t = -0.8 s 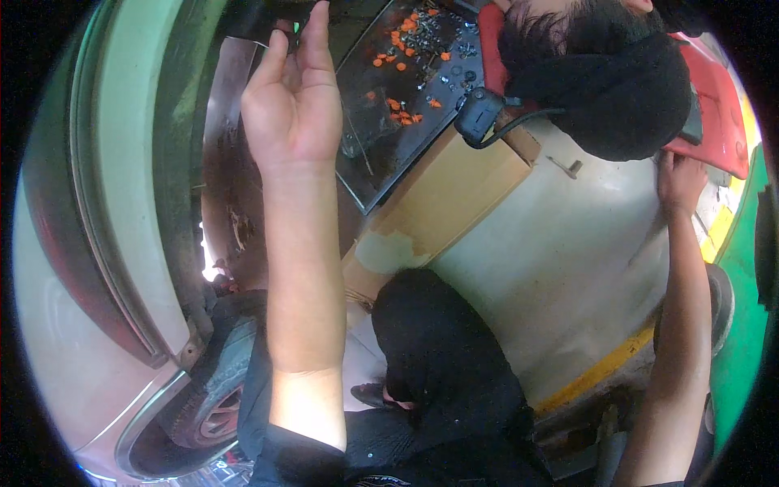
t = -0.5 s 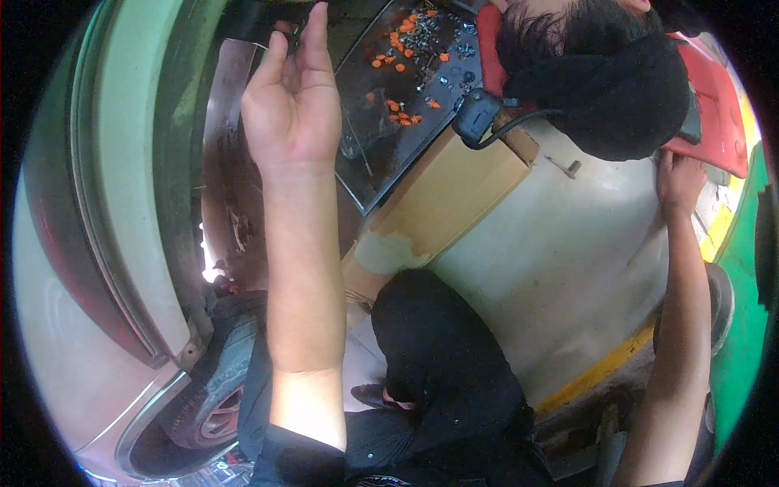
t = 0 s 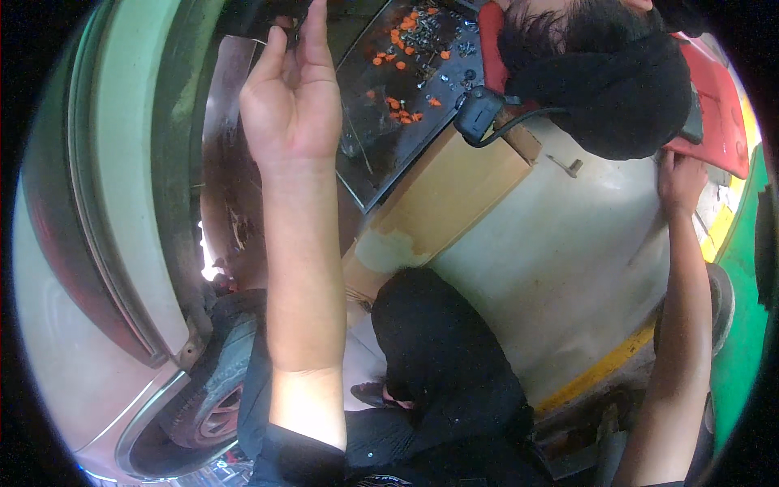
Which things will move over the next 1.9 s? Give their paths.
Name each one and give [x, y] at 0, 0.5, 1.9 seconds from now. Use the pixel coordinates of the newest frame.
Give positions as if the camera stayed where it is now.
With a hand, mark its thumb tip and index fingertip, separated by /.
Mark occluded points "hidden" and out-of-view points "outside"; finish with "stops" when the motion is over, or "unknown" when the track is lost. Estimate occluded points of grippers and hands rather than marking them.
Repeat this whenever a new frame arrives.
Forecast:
left hand: [261, 36]/[271, 9] [260, 36]/[269, 11] [255, 19]/[255, 2]

